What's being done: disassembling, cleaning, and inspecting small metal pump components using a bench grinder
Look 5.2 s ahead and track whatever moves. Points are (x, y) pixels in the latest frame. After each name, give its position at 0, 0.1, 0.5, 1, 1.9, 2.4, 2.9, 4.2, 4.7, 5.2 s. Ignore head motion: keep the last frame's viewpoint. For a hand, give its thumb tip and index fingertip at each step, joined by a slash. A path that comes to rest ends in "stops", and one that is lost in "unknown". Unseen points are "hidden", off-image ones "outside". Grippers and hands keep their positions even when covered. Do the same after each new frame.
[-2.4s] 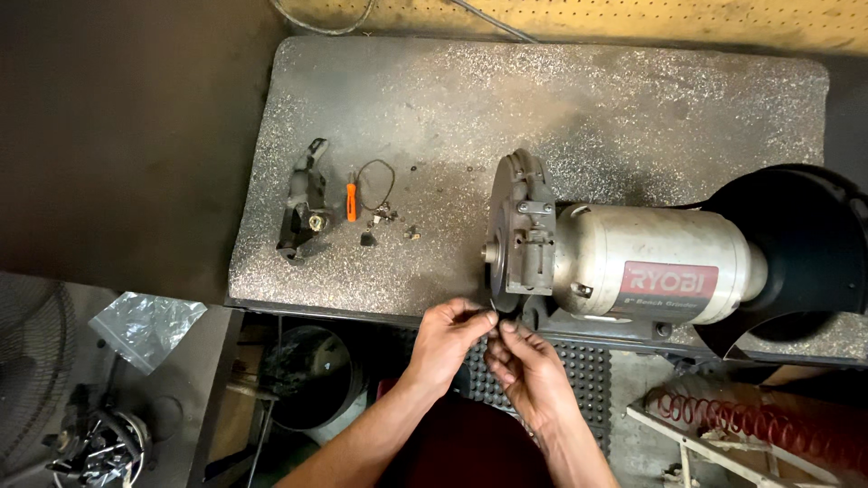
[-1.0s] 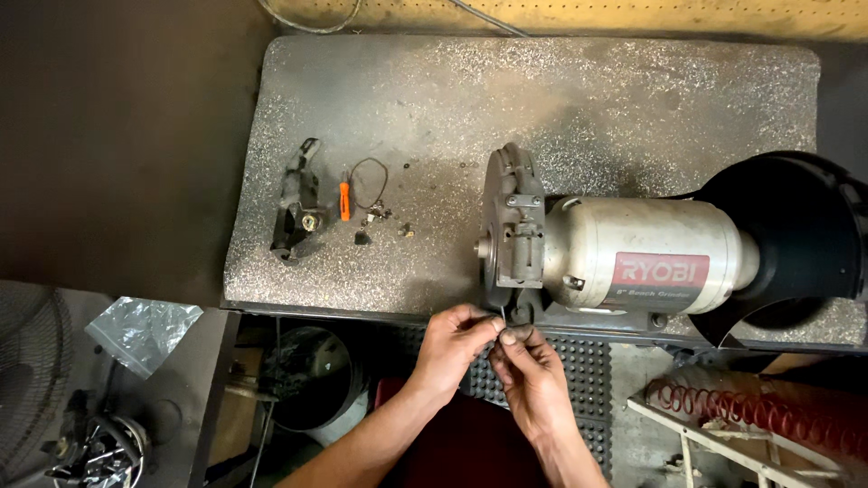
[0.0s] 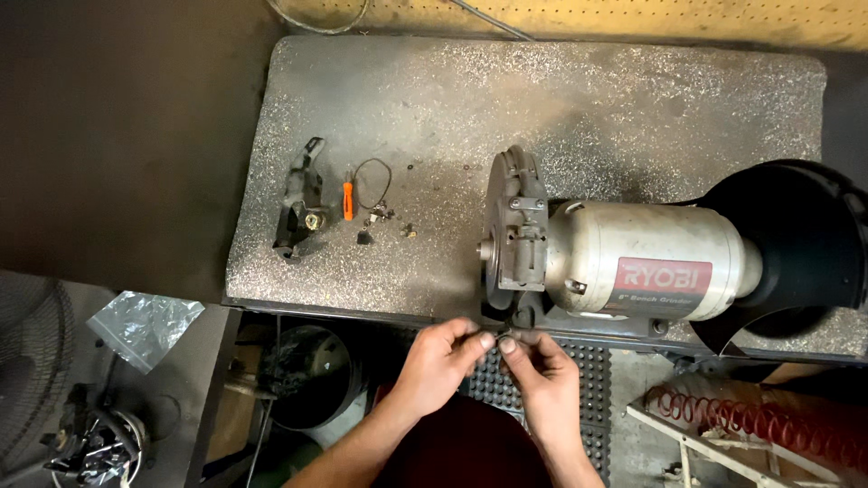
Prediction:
thin metal pin: (498, 336) (498, 337) (489, 334) (495, 314) stops
left hand: (489, 337)/(480, 356) (490, 342)/(483, 355) (481, 340)/(494, 321) (486, 321)/(486, 314) (487, 312)/(480, 324) (487, 315)/(486, 321) (487, 315)/(486, 318) (493, 321)/(493, 326) stops
right hand: (503, 346)/(506, 344) (506, 345)/(505, 341) (490, 344)/(490, 354) (502, 323)/(504, 335) (502, 323)/(509, 354) (505, 321)/(502, 338) (505, 317)/(500, 345) (520, 317)/(502, 338) (505, 328)/(501, 349) (501, 328)/(501, 349)

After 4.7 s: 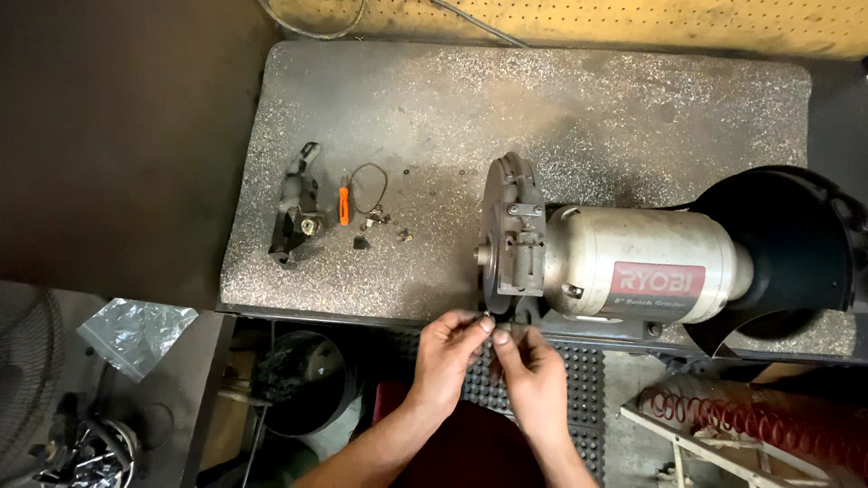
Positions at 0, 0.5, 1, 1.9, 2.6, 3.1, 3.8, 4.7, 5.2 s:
left hand: (490, 323)/(485, 324) (491, 322)/(488, 327) (497, 326)/(492, 332) (506, 328)/(501, 331) (502, 329)/(501, 332) (494, 324)/(490, 328) (498, 325)/(495, 336) (495, 324)/(491, 329) (488, 319)/(480, 331)
right hand: (502, 330)/(498, 351) (499, 330)/(499, 351) (511, 326)/(503, 353) (509, 331)/(503, 347) (510, 332)/(504, 354) (497, 339)/(502, 340) (508, 331)/(498, 357) (510, 329)/(506, 348) (519, 317)/(516, 342)

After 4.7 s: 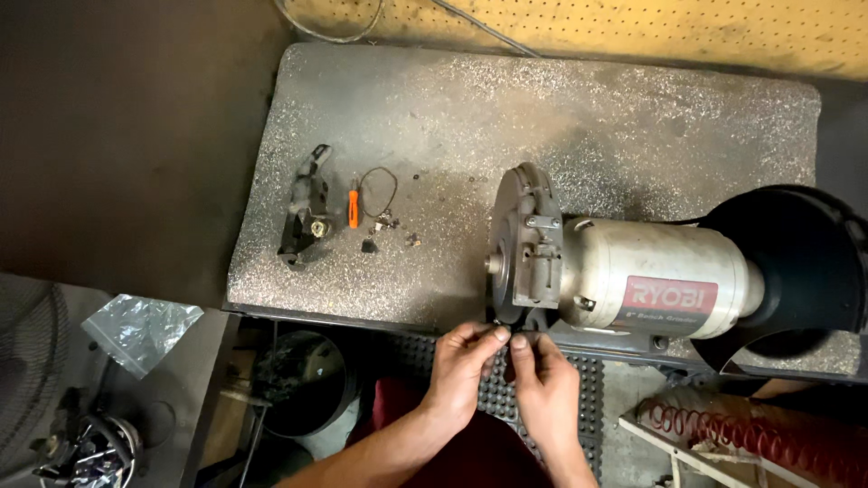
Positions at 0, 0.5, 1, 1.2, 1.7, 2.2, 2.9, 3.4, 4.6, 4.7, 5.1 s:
thin metal pin: (509, 329) (508, 326) (509, 325) (507, 325) (508, 324) (507, 327) (505, 328) (506, 331) (424, 326) (400, 322) (335, 276)
left hand: (504, 335)/(499, 339) (497, 329)/(488, 341) (495, 328)/(493, 332) (494, 326)/(485, 337) (496, 326)/(478, 339) (499, 328)/(487, 336) (495, 328)/(488, 332) (492, 329)/(484, 340) (423, 332)/(424, 333) (399, 327)/(399, 323) (336, 284)/(329, 252)
right hand: (519, 340)/(513, 358) (528, 329)/(524, 353) (528, 328)/(528, 360) (524, 331)/(522, 353) (522, 333)/(522, 345) (522, 339)/(525, 334) (522, 343)/(520, 337) (520, 348)/(520, 340) (436, 355)/(435, 344) (407, 349)/(405, 334) (373, 300)/(376, 298)

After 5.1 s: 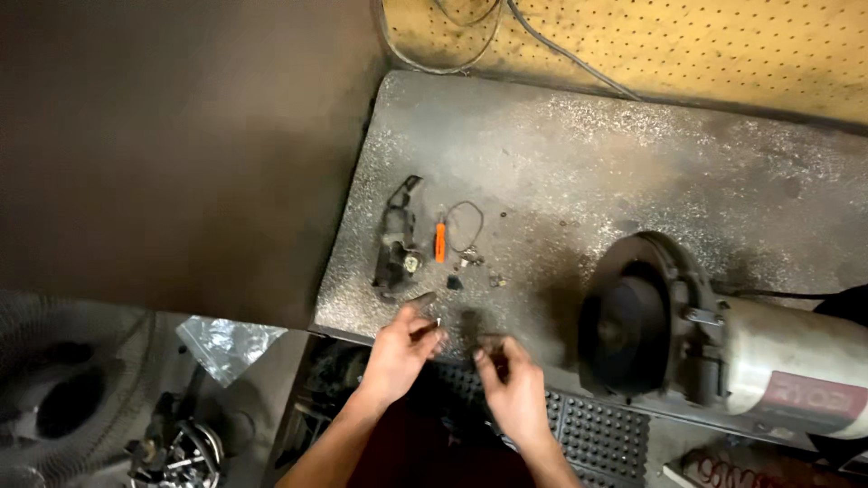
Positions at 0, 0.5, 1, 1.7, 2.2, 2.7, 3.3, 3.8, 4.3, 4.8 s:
small brass fitting: (498, 282) (498, 282) (496, 285) (477, 310) (495, 366) (495, 371) (374, 437) (171, 477) (122, 487) outside
left hand: (441, 332)/(432, 296) (456, 309)/(460, 293) (489, 294)/(491, 277) (476, 319)/(480, 311) (491, 371)/(494, 363) (446, 374)/(433, 372) outside/(340, 479) outside outside outside
right hand: (478, 353)/(479, 350) (498, 322)/(487, 318) (514, 337)/(508, 330) (485, 319)/(488, 340) (509, 376)/(496, 385) (503, 373)/(490, 395) (381, 434)/(368, 442) (173, 470)/(168, 486) (124, 485)/outside outside

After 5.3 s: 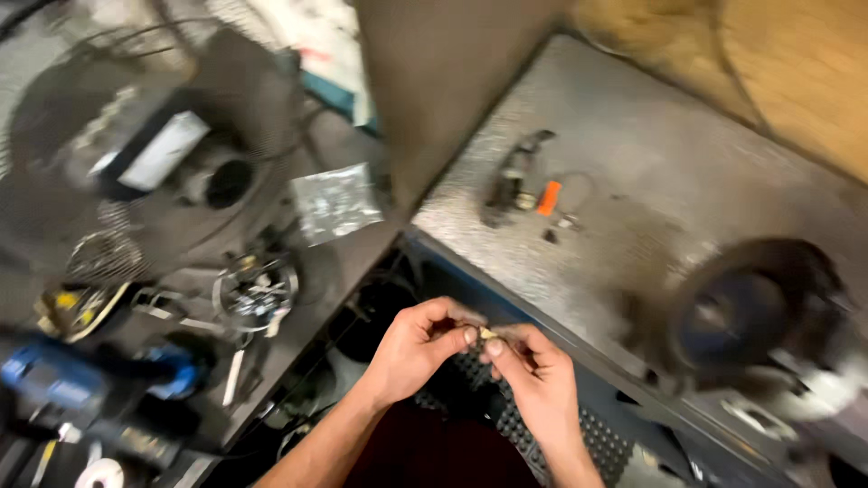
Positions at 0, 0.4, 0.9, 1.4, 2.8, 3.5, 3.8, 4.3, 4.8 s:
small brass fitting: (487, 333) (659, 405) (714, 392) (709, 384) (707, 379) (717, 384) (729, 389) (700, 384) (709, 397)
left hand: (476, 333)/(476, 328) (661, 403)/(664, 400) (677, 407)/(681, 403) (671, 403)/(690, 406) (662, 390)/(661, 394) (682, 394)/(675, 397) (674, 394)/(678, 395) (670, 388)/(679, 392) (705, 369)/(692, 387)
right hand: (496, 341)/(489, 333) (656, 419)/(643, 415) (713, 402)/(710, 416) (709, 391)/(703, 410) (703, 380)/(694, 398) (708, 390)/(702, 405) (731, 395)/(721, 410) (701, 397)/(696, 406) (719, 411)/(707, 420)

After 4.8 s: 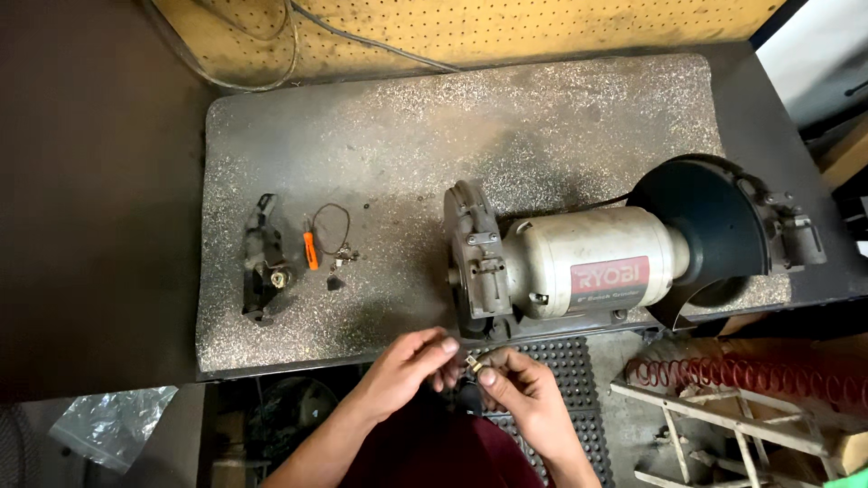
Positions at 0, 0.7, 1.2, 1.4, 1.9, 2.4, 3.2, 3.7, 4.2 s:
small brass fitting: (475, 365) (476, 340) (479, 340) (481, 341) (479, 345) (495, 353) (487, 369) (488, 345) (483, 339)
left hand: (455, 346)/(458, 367) (472, 347)/(470, 359) (474, 339)/(472, 350) (476, 338)/(474, 350) (476, 351)/(479, 357) (487, 367)/(483, 362) (483, 372)/(487, 381) (480, 348)/(487, 354) (476, 343)/(480, 347)
right hand: (484, 373)/(487, 383) (481, 351)/(472, 353) (481, 352)/(470, 351) (485, 353)/(474, 342) (488, 361)/(479, 347) (504, 372)/(497, 359) (495, 376)/(487, 369) (498, 349)/(491, 349) (491, 341)/(487, 346)

